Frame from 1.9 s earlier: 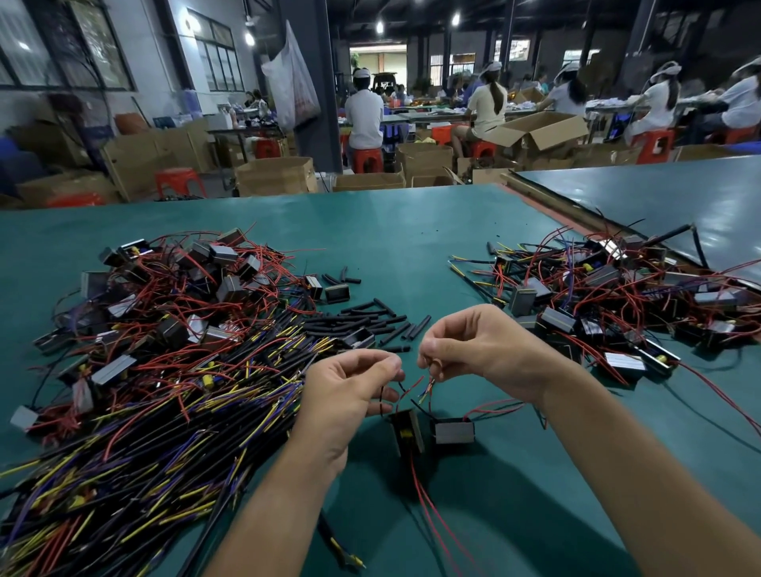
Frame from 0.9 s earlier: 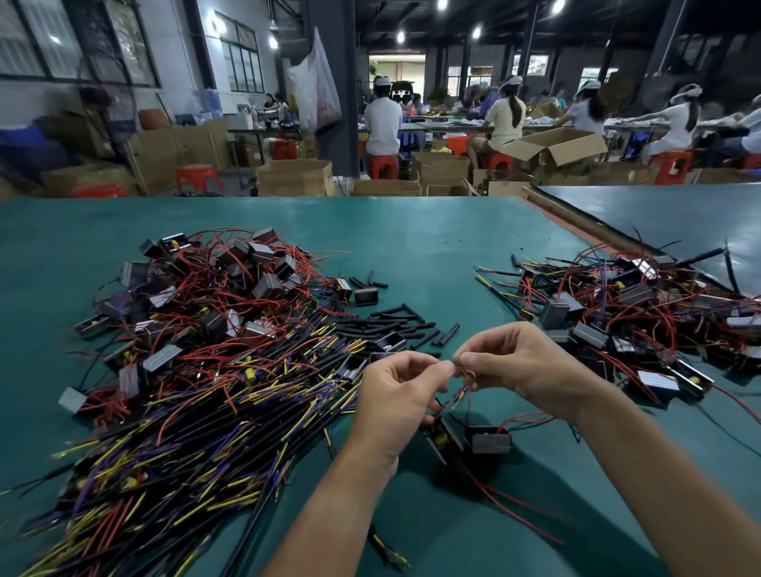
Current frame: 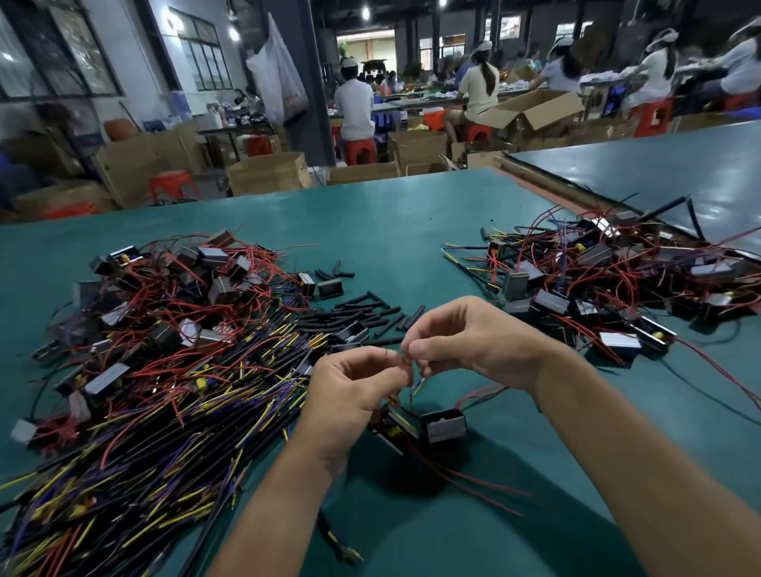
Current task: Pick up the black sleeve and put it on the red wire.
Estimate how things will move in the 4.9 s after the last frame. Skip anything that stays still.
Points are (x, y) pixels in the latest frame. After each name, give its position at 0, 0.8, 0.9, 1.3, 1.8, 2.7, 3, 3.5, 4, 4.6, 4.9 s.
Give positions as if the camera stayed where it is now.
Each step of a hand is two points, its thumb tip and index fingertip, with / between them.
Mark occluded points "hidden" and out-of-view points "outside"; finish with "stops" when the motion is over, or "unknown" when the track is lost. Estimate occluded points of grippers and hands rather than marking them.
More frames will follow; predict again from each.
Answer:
short black sleeve: hidden hidden hidden hidden hidden (421, 314) (413, 307) (410, 303) (417, 295) (406, 311) (417, 295)
left hand: (412, 375)/(416, 372) (417, 362)/(414, 387) (412, 361)/(412, 385) (406, 360)/(407, 382) (381, 345)/(383, 355) (375, 354)/(373, 343) (390, 362)/(395, 358) (400, 356)/(407, 356) stops
right hand: (408, 354)/(403, 356) (401, 345)/(405, 350) (400, 345)/(404, 348) (406, 327)/(404, 321) (388, 307)/(383, 304) (413, 320)/(422, 325) (406, 305)/(414, 310) (405, 302)/(406, 304) (415, 295)/(415, 297) (403, 312)/(403, 313) (414, 296)/(414, 295)

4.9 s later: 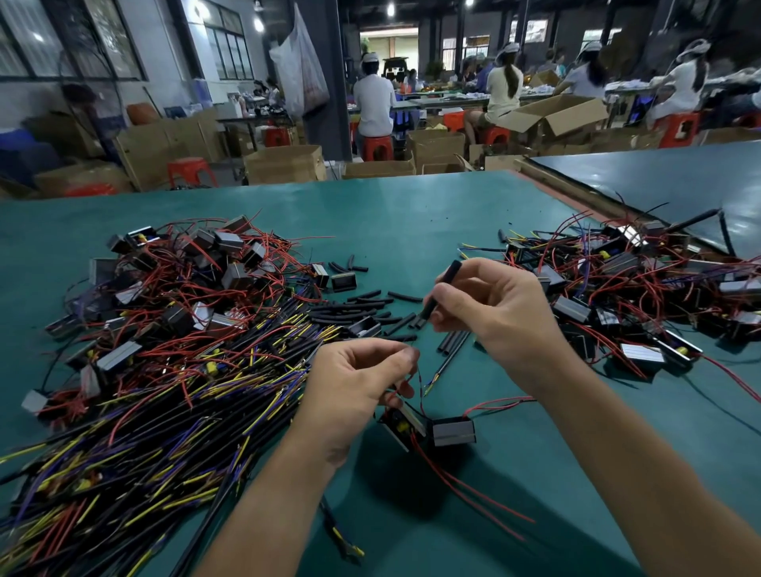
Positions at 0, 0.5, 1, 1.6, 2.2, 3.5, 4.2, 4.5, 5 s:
pair of wired modules with red leads: (428, 428) (430, 430) (431, 427) (432, 424) (430, 422) (437, 405) stops
short black sleeve: (438, 293) (426, 320) (425, 324) (419, 335) (420, 336) (424, 332) (427, 357) (423, 350) (419, 343)
left hand: (416, 354)/(420, 357) (423, 365)/(422, 363) (433, 393)/(425, 369) (418, 385)/(413, 363) (419, 380)/(414, 364) (416, 380)/(427, 381) (416, 378)/(414, 383) stops
right hand: (434, 293)/(434, 293) (420, 321)/(424, 322) (418, 325)/(419, 327) (411, 338)/(417, 341) (412, 340)/(421, 345) (418, 339)/(424, 341) (417, 364)/(419, 364) (420, 342)/(420, 331) (428, 317)/(424, 313)

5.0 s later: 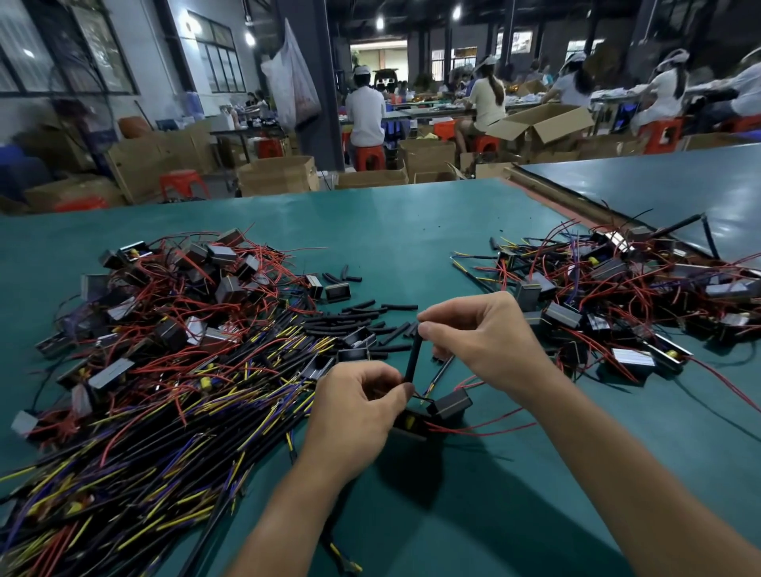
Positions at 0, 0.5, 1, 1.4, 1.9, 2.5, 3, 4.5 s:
pair of wired modules with red leads: (429, 415) (429, 417) (428, 424) (427, 423) (424, 423) (420, 427) (428, 423) (435, 431)
short black sleeve: (414, 355) (414, 355) (413, 363) (419, 361) (416, 369) (423, 380) (412, 372) (432, 392)
short black sleeve: hidden hidden hidden hidden hidden (418, 347) (413, 318) (423, 337)
left hand: (412, 384)/(410, 397) (418, 381)/(413, 397) (425, 377)/(418, 391) (422, 380)/(416, 391) (413, 382)/(407, 382) (384, 378)/(367, 352) (382, 366)/(406, 368) (413, 379)/(419, 378)
right hand: (422, 328)/(418, 324) (424, 328)/(423, 339) (421, 333)/(426, 344) (426, 328)/(431, 340) (405, 328)/(397, 332) (415, 333)/(407, 333) (417, 325)/(409, 319) (420, 349)/(416, 347)

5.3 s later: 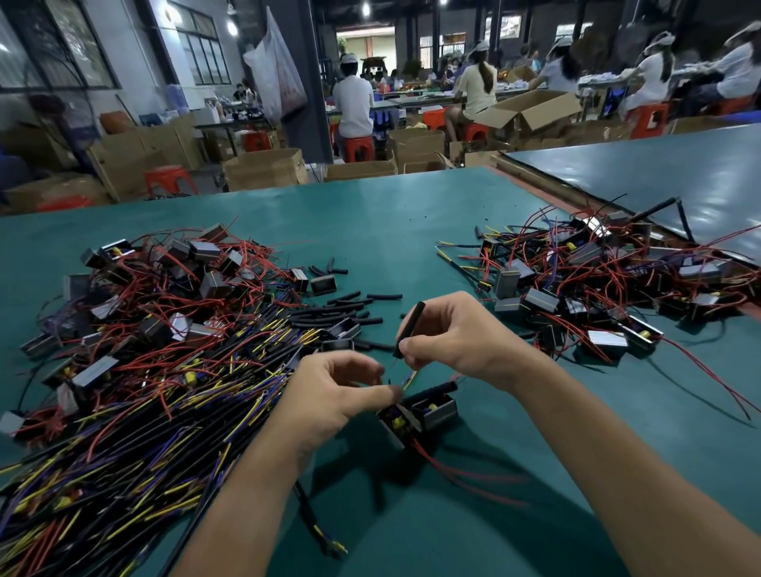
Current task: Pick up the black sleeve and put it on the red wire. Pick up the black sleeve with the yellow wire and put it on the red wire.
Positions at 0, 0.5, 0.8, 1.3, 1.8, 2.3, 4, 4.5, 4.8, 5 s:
short black sleeve: (430, 393) (426, 384) (435, 389) (426, 376) (431, 387) hidden (417, 377) (414, 375) stops
short black sleeve: (409, 330) (401, 340) (406, 340) (407, 335) (404, 344) (404, 356) (388, 351) (391, 362) (392, 368) (393, 372)
black sleeved cable with yellow and purple wires: hidden hidden hidden hidden hidden hidden hidden (188, 557) (178, 554) (237, 490)
left hand: (407, 395)/(389, 377) (402, 378)/(402, 382) (407, 383)/(392, 377) (407, 372)/(398, 377) (405, 381)/(378, 372) (409, 385)/(395, 372) (401, 369)/(385, 394) unknown
right hand: (401, 344)/(400, 347) (395, 356)/(396, 357) (401, 357)/(400, 359) (402, 353)/(404, 356) (400, 360)/(401, 365) (398, 374)/(398, 377) (410, 259)/(395, 254) (199, 473)/(185, 461) (188, 447)/(185, 436) (238, 292)/(229, 298)

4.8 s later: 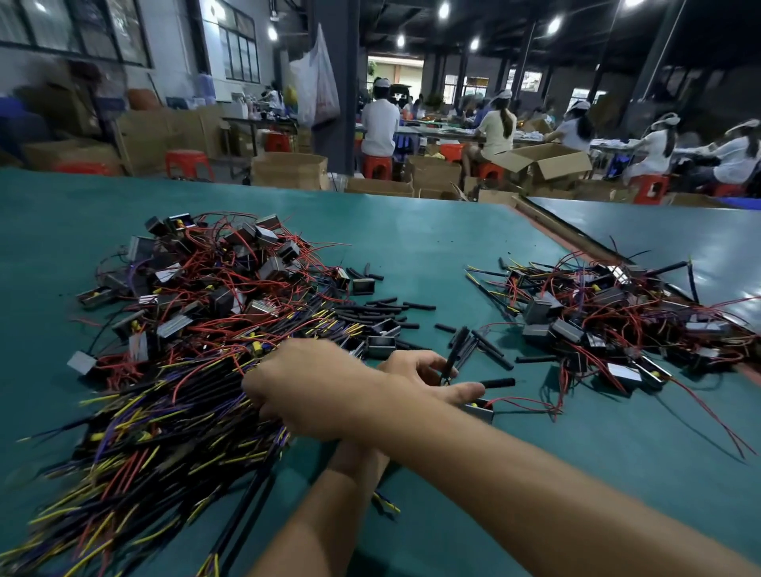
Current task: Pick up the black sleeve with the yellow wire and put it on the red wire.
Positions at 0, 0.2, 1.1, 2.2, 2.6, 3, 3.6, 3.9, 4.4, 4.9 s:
pair of wired modules with red leads: (457, 416) (456, 417) (448, 397) (445, 398) (444, 398) (442, 401) (440, 404) stops
short black sleeve: (458, 373) (456, 373) (450, 343) (452, 345) (438, 341) (441, 341) (437, 347) (421, 349) (433, 354) (424, 368)
short black sleeve: (440, 365) (440, 369) (424, 342) (417, 346) (411, 343) (417, 343) (413, 349) (395, 342) (401, 348) (392, 346)
black sleeved cable with yellow and purple wires: (252, 494) (307, 447) (480, 299) (490, 302) (499, 298) (499, 301) (501, 296) (505, 295) (505, 292) (500, 297)
right hand: (266, 402)/(263, 393) (351, 273)/(342, 277) (468, 317)/(470, 310) (489, 309)/(480, 290) (503, 278)/(497, 293) (497, 283)/(493, 298) (459, 324)/(463, 330) (460, 318)/(464, 325) (457, 311)/(460, 316) (447, 326)/(452, 327)

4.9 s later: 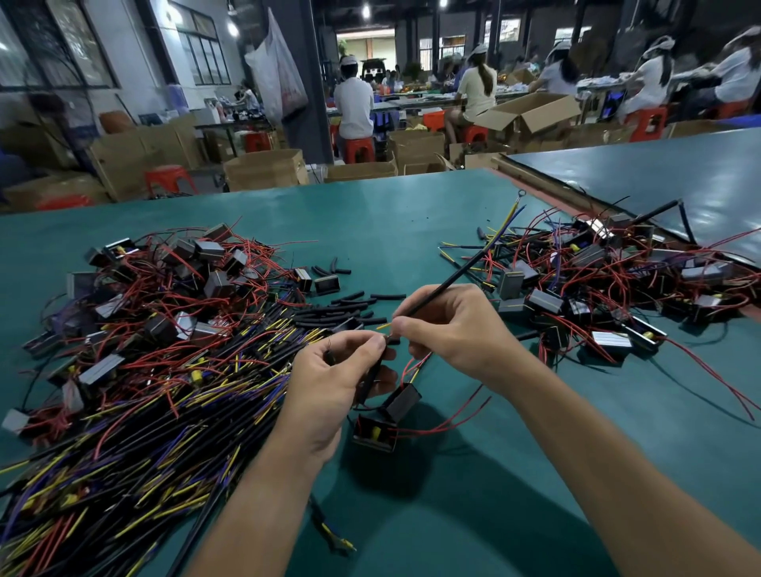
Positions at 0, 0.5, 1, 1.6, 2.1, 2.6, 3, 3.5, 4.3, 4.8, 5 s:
black sleeved cable with yellow and purple wires: (447, 283) (444, 295) (450, 293) (440, 307) (442, 313) (438, 314) (442, 304) (440, 304) (443, 302) (439, 306) (438, 307)
left hand: (380, 341)/(390, 342) (381, 341)/(371, 343) (388, 343)/(379, 337) (392, 348)/(372, 341) (387, 348)/(364, 342) (388, 347)/(360, 342) (370, 334)/(367, 332) (380, 341)/(386, 333) (377, 338)/(387, 338) (382, 351)/(395, 350) (389, 353)/(394, 353)
right hand: (394, 324)/(397, 326) (391, 332)/(396, 329) (390, 325)/(399, 332) (377, 336)/(386, 338) (376, 340)/(381, 343) (374, 341)/(377, 345) (377, 327)/(381, 335) (377, 331)/(381, 337) (377, 329)/(377, 336) (379, 339)/(384, 343) (380, 341)/(379, 341)

